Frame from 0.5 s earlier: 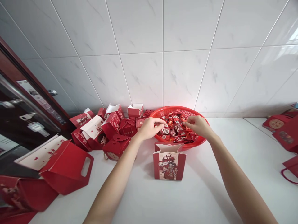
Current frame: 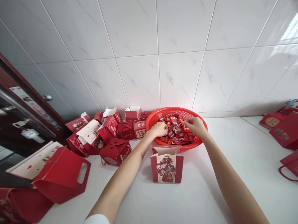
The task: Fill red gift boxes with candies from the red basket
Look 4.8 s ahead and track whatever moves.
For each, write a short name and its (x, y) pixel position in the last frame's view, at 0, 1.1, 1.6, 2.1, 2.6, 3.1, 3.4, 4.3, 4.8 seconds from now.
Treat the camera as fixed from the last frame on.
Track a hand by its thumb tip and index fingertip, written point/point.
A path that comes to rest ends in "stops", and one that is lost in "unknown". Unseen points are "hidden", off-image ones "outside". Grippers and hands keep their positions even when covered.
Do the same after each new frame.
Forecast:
bunch of red wrapped candies: hidden (172, 121) (180, 119) (181, 119) (179, 120) (180, 119) (178, 120) (175, 123) (175, 123)
left hand: (165, 131)/(168, 134) (169, 126)/(171, 121) (164, 137)/(169, 135) (166, 139)/(166, 138) (170, 121)/(166, 123) (170, 125)/(169, 127) (169, 128)/(169, 122) (173, 124)/(173, 120) (173, 124)/(171, 122)
right hand: (182, 122)/(188, 127) (172, 124)/(172, 123) (178, 119)/(179, 120) (180, 119)/(183, 120) (177, 119)/(179, 121) (178, 119)/(181, 121) (178, 119)/(179, 120) (175, 122)/(173, 119) (174, 124)/(173, 117)

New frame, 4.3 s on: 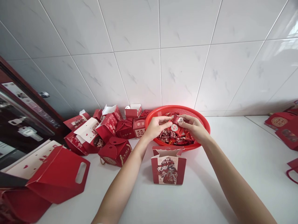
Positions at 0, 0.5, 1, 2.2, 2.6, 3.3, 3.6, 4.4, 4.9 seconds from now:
bunch of red wrapped candies: (177, 123) (177, 122) (176, 118) (188, 117) (188, 114) (188, 114) (186, 115) (189, 113) (194, 111)
left hand: (175, 124)/(174, 119) (175, 123)/(172, 121) (172, 119)/(169, 117) (161, 126)/(163, 126) (166, 133)/(165, 130) (166, 121)/(166, 122) (167, 121)/(163, 124) (163, 126)/(168, 127) (170, 127)/(171, 127)
right hand: (178, 122)/(175, 118) (176, 124)/(175, 115) (176, 122)/(176, 120) (192, 115)/(191, 118) (191, 114)/(191, 117) (190, 113)/(191, 117) (188, 113)/(190, 118) (192, 111)/(193, 117) (197, 109)/(198, 114)

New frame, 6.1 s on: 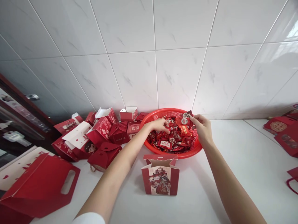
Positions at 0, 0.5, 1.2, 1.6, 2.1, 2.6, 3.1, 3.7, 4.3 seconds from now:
bunch of red wrapped candies: (185, 118) (183, 119) (174, 121) (172, 123) (173, 124) (174, 124) (176, 124) (185, 117) (187, 116)
left hand: (171, 135)/(165, 131) (168, 119)/(167, 120) (167, 125)/(167, 116) (169, 126)/(170, 118) (169, 125)/(168, 117) (169, 125)/(168, 116) (167, 121)/(170, 121) (157, 122)/(161, 122) (164, 131)/(165, 122)
right hand: (188, 115)/(191, 122) (186, 117)/(189, 122) (178, 118)/(181, 124) (175, 119)/(178, 124) (175, 120)/(179, 126) (175, 120)/(180, 126) (178, 120)/(181, 125) (188, 114)/(191, 121) (189, 113)/(192, 120)

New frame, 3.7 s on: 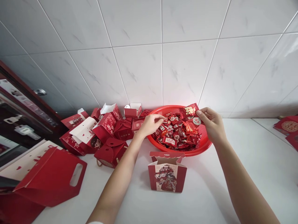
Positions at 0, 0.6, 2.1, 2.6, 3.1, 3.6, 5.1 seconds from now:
left hand: (162, 119)/(165, 119) (168, 128)/(169, 119) (165, 115)/(168, 115) (168, 122)/(165, 125) (171, 127)/(174, 123) (172, 121)/(175, 118) (170, 122)/(172, 114)

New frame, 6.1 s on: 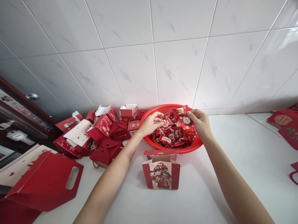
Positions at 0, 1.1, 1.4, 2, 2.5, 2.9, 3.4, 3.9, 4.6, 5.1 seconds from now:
bunch of red wrapped candies: (183, 115) (174, 122) (173, 122) (176, 118) (171, 122) (170, 124) (172, 124) (171, 124) (168, 128) (166, 129)
left hand: (166, 124)/(165, 119) (163, 118)/(162, 112) (164, 118)/(163, 111) (165, 117)/(163, 111) (162, 122)/(161, 113) (161, 122)/(162, 116) (164, 123)/(163, 114) (164, 123)/(162, 114) (166, 123)/(164, 118) (164, 121)/(163, 123)
right hand: (185, 111)/(189, 117) (174, 116)/(180, 123) (173, 117)/(178, 123) (180, 113)/(183, 120) (174, 117)/(180, 124) (171, 119)/(175, 125) (174, 119)/(178, 125) (173, 118)/(178, 125) (171, 122)/(174, 128) (170, 124)/(171, 130)

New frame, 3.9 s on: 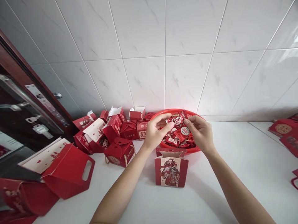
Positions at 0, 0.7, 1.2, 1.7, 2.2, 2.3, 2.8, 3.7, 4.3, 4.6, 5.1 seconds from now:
bunch of red wrapped candies: (181, 124) (178, 128) (176, 129) (180, 124) (179, 124) (179, 124) (182, 121) (187, 120) (192, 126) (187, 129) (192, 133)
left hand: (175, 123)/(172, 116) (176, 123)/(174, 119) (174, 122)/(173, 123) (174, 120)/(170, 129) (174, 119)/(175, 122) (174, 119)/(174, 122) (184, 129)/(180, 133) (174, 139)/(174, 144) (162, 146)/(168, 155) (162, 155)/(165, 161) (167, 148)/(174, 157)
right hand: (183, 119)/(186, 126) (180, 123)/(182, 129) (179, 124)/(180, 130) (184, 119)/(186, 126) (184, 120)/(187, 127) (185, 120)/(187, 127) (188, 117)/(188, 123) (192, 115)/(195, 122) (189, 119)/(192, 125) (184, 122)/(188, 129) (187, 124)/(190, 130)

